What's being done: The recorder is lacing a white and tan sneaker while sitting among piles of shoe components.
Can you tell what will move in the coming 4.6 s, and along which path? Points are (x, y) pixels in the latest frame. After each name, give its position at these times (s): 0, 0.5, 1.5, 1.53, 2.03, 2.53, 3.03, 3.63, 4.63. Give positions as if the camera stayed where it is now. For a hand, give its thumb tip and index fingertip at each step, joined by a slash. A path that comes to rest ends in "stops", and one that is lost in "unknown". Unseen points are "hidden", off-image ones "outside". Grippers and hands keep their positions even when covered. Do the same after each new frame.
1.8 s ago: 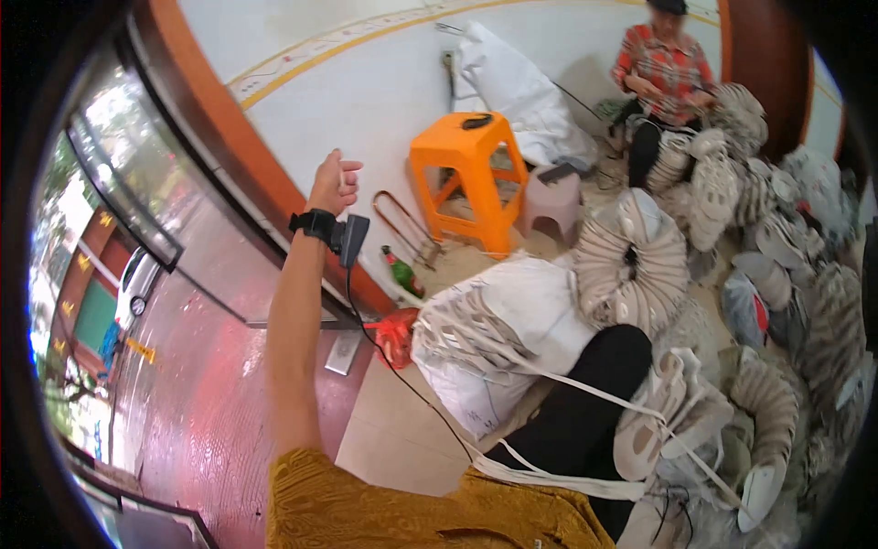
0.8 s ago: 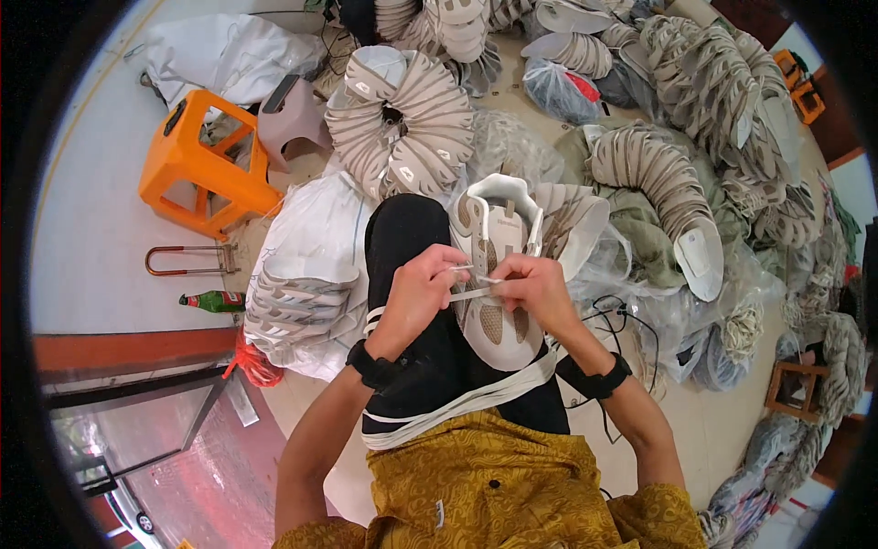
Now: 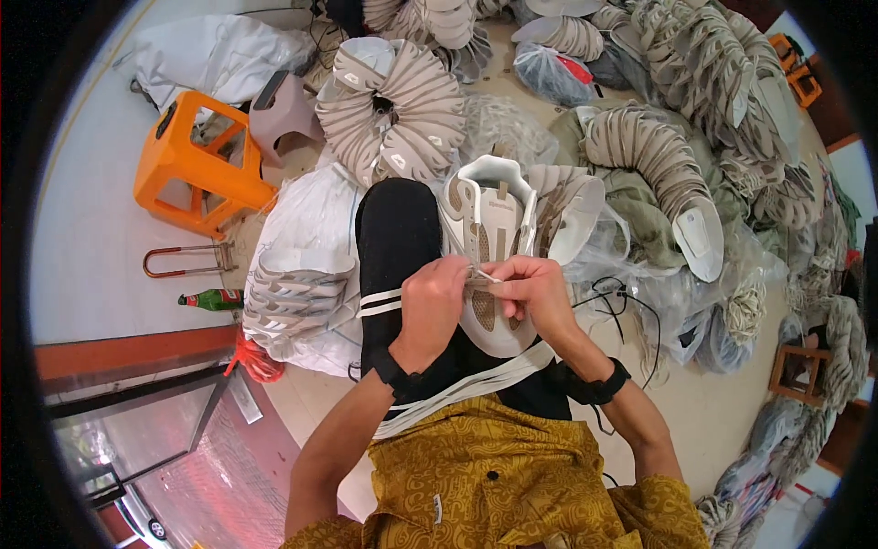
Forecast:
white and tan sneaker upper: (494, 258) (484, 261) (475, 263) stops
flat off-white shoelace: (481, 277) (476, 285) (471, 291) (473, 289) (469, 282) (461, 271) (476, 280) (485, 284) (489, 280)
left hand: (464, 275)/(467, 273) (455, 277)/(455, 274) (440, 277)/(444, 276) (437, 278)/(442, 276) (440, 273)/(438, 275) (441, 260)/(438, 261) (474, 235)/(473, 234) (472, 253)/(469, 256) (469, 246)/(466, 243)
right hand: (495, 285)/(493, 284) (487, 293)/(485, 293) (496, 275)/(493, 269) (492, 278)/(490, 272) (488, 281)/(481, 278) (484, 280)/(478, 274) (491, 284)/(487, 288) (501, 268)/(505, 267) (505, 262)/(501, 237)

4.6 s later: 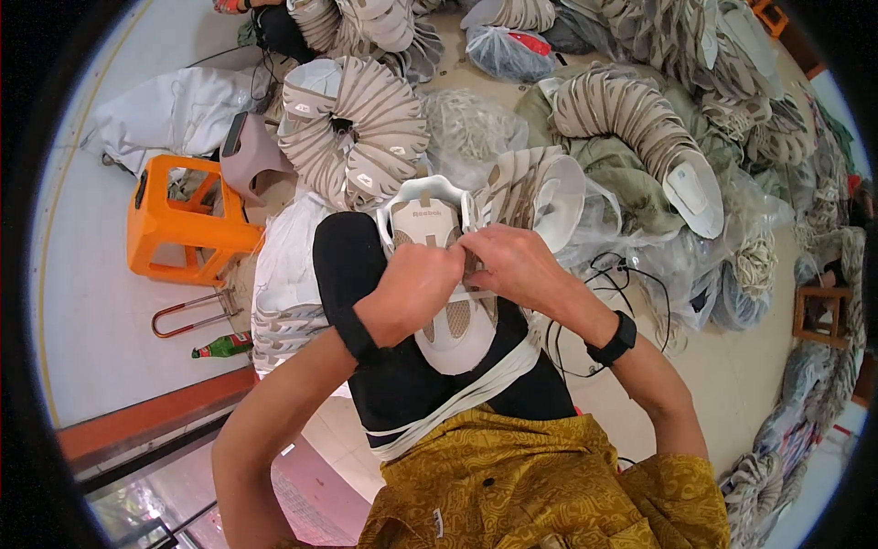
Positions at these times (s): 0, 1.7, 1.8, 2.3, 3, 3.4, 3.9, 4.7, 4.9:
flat off-white shoelace: (462, 292) (438, 277) (439, 276) (440, 268) (432, 272) stops
left hand: (435, 261)/(432, 259) (400, 284)/(398, 279) (399, 283)/(397, 278) (390, 274)/(389, 263) (401, 287)/(391, 276) (393, 277)/(387, 270) (293, 272)/(288, 271) (385, 264)/(386, 256) (385, 267)/(384, 264)
right hand: (476, 271)/(465, 246) (465, 259)/(464, 254) (464, 261)/(466, 256) (508, 207)/(510, 203) (463, 263)/(455, 258) (478, 266)/(465, 250) (480, 260)/(479, 252) (455, 239)/(457, 238) (470, 263)/(477, 258)

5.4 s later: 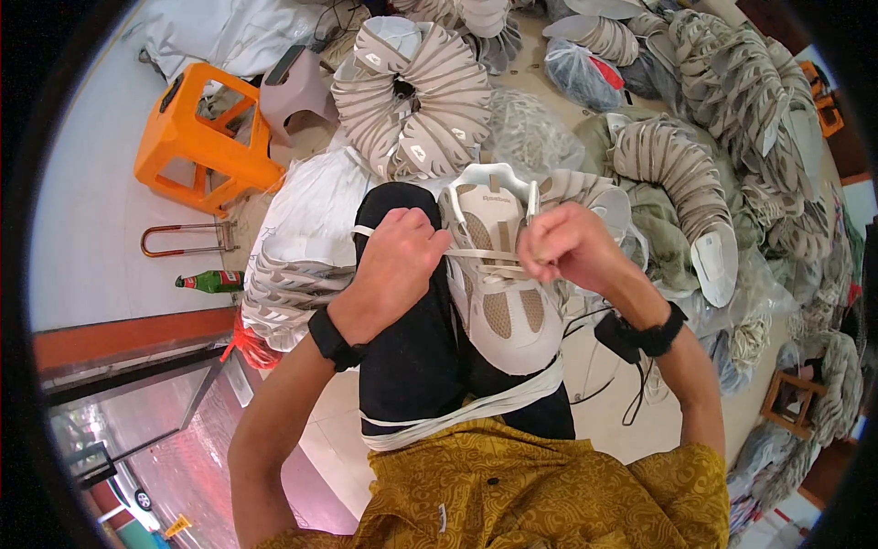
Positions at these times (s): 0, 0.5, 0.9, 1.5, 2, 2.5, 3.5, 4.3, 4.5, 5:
white and tan sneaker upper: (499, 269) (493, 272) (487, 275) (496, 266) (492, 268) (492, 281) (495, 273) (499, 287) (494, 288) (488, 285)
flat off-white shoelace: (495, 264) (490, 264) (480, 265) (492, 259) (491, 261) (492, 277) (473, 264) (491, 292) (485, 302) (488, 294)
left hand: (430, 255)/(434, 251) (404, 237)/(403, 236) (322, 230)/(323, 234) (318, 242)/(319, 242) (262, 175)/(282, 159) (91, 278)/(89, 266) (446, 246)/(449, 240) (455, 281)/(458, 272) (448, 289)/(456, 273) (444, 279)/(430, 277)
right hand: (536, 257)/(536, 263) (553, 219)/(551, 218) (558, 238)/(555, 230) (583, 221)/(586, 220) (630, 192)/(631, 198) (820, 221)/(816, 208) (485, 264)/(478, 259) (506, 294)/(498, 293) (501, 314)/(495, 309) (548, 286)/(542, 281)

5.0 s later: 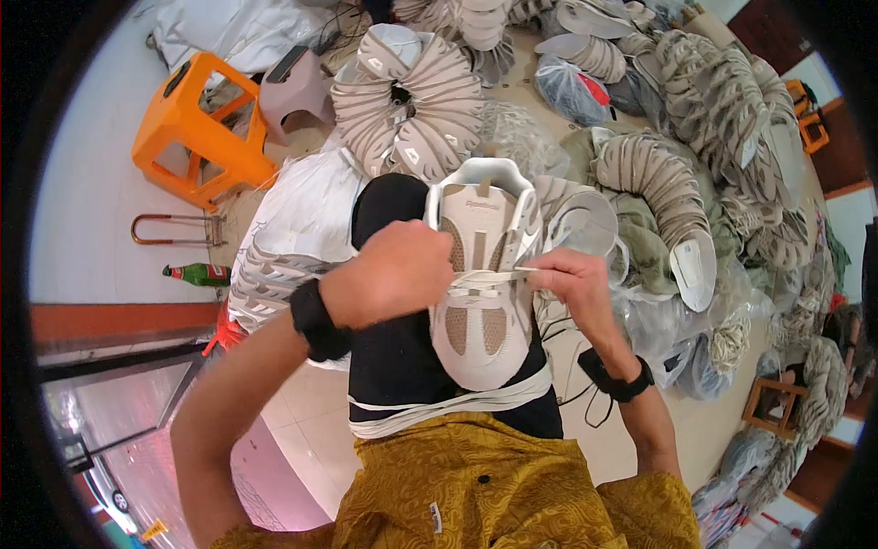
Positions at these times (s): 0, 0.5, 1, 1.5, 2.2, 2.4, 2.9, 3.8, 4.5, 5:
flat off-white shoelace: (480, 281) (499, 277) (494, 277) (469, 267) (479, 249) (482, 252) (478, 253) (483, 249) stops
left hand: (439, 266)/(425, 264) (484, 263)/(478, 256) (495, 250)/(493, 253) (430, 216)/(427, 213) (181, 215)/(187, 226) (143, 263)/(147, 268) (424, 241)/(426, 230) (441, 242)/(451, 226) (425, 244)/(424, 226) (408, 237)/(410, 230)
right hand: (537, 276)/(531, 271) (527, 265)/(527, 258) (516, 269)/(529, 273) (517, 261)/(510, 238) (741, 201)/(735, 193) (778, 248)/(774, 244) (502, 243)/(489, 226) (510, 251)/(497, 239) (540, 248)/(540, 232) (562, 236)/(571, 236)

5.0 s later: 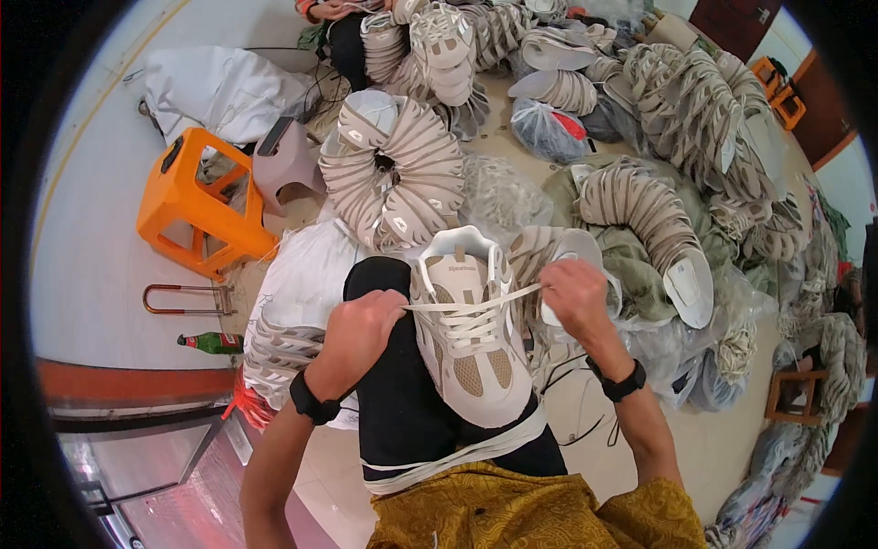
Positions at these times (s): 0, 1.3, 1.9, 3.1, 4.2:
flat off-white shoelace: (469, 317) (472, 356) (480, 347) (478, 344) (459, 343)
left hand: (398, 313)/(399, 306) (440, 327)/(453, 316) (397, 346)/(397, 343) (136, 312)/(135, 300) (438, 337)/(437, 330)
right hand: (541, 293)/(550, 292) (483, 286)/(479, 288) (585, 280)/(583, 272) (768, 230)/(761, 220) (475, 342)/(466, 341)

